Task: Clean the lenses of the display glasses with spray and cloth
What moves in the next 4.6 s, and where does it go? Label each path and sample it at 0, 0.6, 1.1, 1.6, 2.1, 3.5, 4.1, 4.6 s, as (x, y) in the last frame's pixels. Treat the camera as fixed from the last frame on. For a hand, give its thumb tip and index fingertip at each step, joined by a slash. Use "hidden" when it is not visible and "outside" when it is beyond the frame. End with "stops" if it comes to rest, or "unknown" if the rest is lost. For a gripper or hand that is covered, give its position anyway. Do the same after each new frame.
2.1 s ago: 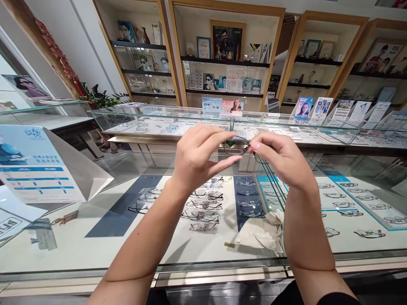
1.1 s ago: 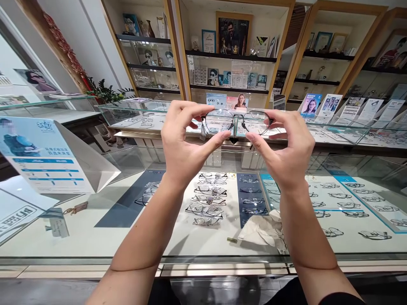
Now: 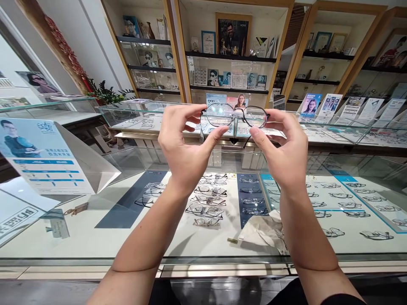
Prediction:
left hand: (230, 135)/(209, 107) (230, 135)/(209, 107) (224, 132)/(203, 98) (223, 125)/(204, 100) (223, 129)/(194, 100) (214, 134)/(199, 105) (224, 131)/(199, 107) (225, 136)/(196, 107)
right hand: (253, 132)/(261, 111) (252, 133)/(258, 114) (255, 130)/(261, 112) (255, 128)/(262, 107) (259, 127)/(259, 103) (273, 121)/(264, 117) (271, 119)/(261, 116) (270, 119)/(261, 115)

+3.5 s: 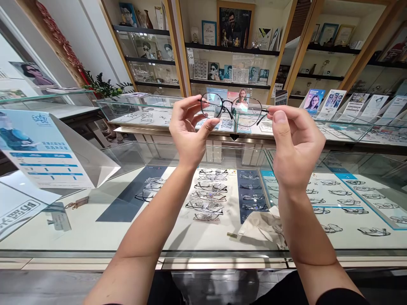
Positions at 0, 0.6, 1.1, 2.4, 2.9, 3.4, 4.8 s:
round black-rimmed glasses: (233, 108) (233, 107) (234, 111) (226, 111) (229, 133) (235, 131) (170, 160)
left hand: (215, 129)/(199, 97) (225, 125)/(199, 99) (226, 131)/(196, 100) (218, 121)/(203, 88) (226, 141)/(223, 109) (230, 134)/(220, 107) (167, 160)/(168, 159)
right hand: (278, 115)/(268, 111) (275, 113)/(264, 109) (274, 113)/(264, 109) (253, 121)/(251, 115) (237, 132)/(237, 135) (237, 134)/(238, 136) (242, 144)/(267, 158)

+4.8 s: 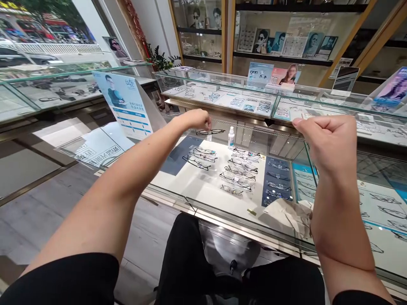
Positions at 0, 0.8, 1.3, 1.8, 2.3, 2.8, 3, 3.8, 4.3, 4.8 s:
round black-rimmed glasses: (210, 131) (213, 144) stops
glass-fronted drawer with white trays: (207, 222) (207, 222) (207, 222) (197, 215) (198, 213) (198, 216) (195, 220) (185, 243) stops
left hand: (208, 130)/(208, 130) (206, 141)/(207, 142) (161, 200)/(167, 203) (195, 212)/(195, 213) (198, 210)/(202, 214) (195, 216)/(198, 222) (192, 224)/(195, 228) (181, 280)/(184, 298) (232, 194)/(232, 193) (236, 181)/(236, 179)
right hand: (296, 124)/(325, 144) (296, 127)/(329, 149) (287, 173)/(352, 209) (278, 212)/(277, 196) (281, 210)/(281, 197) (275, 214)/(279, 197) (274, 216)/(278, 197) (274, 215)/(278, 199) stops

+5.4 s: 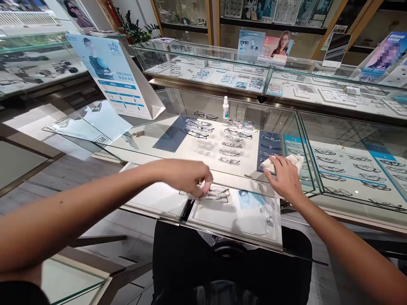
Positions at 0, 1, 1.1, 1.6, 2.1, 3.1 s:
thin metal-framed glasses: (213, 194) (202, 153) (203, 151) (203, 152) (203, 152) (199, 152)
left hand: (197, 169)/(193, 171) (198, 154)/(198, 158) (198, 154)/(197, 157) unknown

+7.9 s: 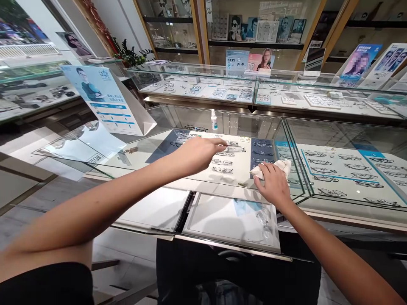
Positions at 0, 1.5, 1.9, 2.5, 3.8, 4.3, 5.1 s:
thin dark-framed glasses: (229, 143) hidden hidden hidden hidden hidden (199, 145)
black-framed glasses: (182, 147) (182, 147) (182, 147) (182, 147) (182, 147) (187, 146) (180, 196)
right hand: (256, 175)/(258, 166) (257, 179)/(260, 167) (258, 181)/(259, 167) (258, 179)/(260, 168) (219, 148)/(222, 155) stops

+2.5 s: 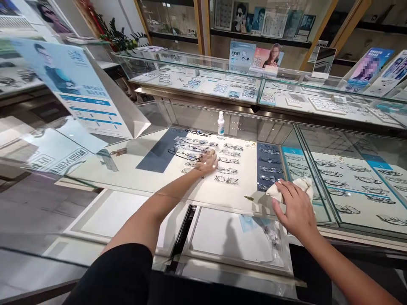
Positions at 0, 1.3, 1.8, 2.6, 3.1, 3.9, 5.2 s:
black-framed glasses: (184, 154) (184, 154) (189, 155) (180, 217) (156, 171) (160, 161) (161, 161)
left hand: (219, 166)/(218, 166) (185, 156)/(188, 155) (183, 158)/(183, 156) (167, 218)/(170, 219) (149, 171)/(152, 172) (153, 163)/(156, 166) (159, 165)/(163, 160)
right hand: (274, 198)/(276, 184) (227, 157)/(229, 164) (226, 157)/(229, 166) (227, 158)/(231, 166) (227, 157)/(234, 164) stops

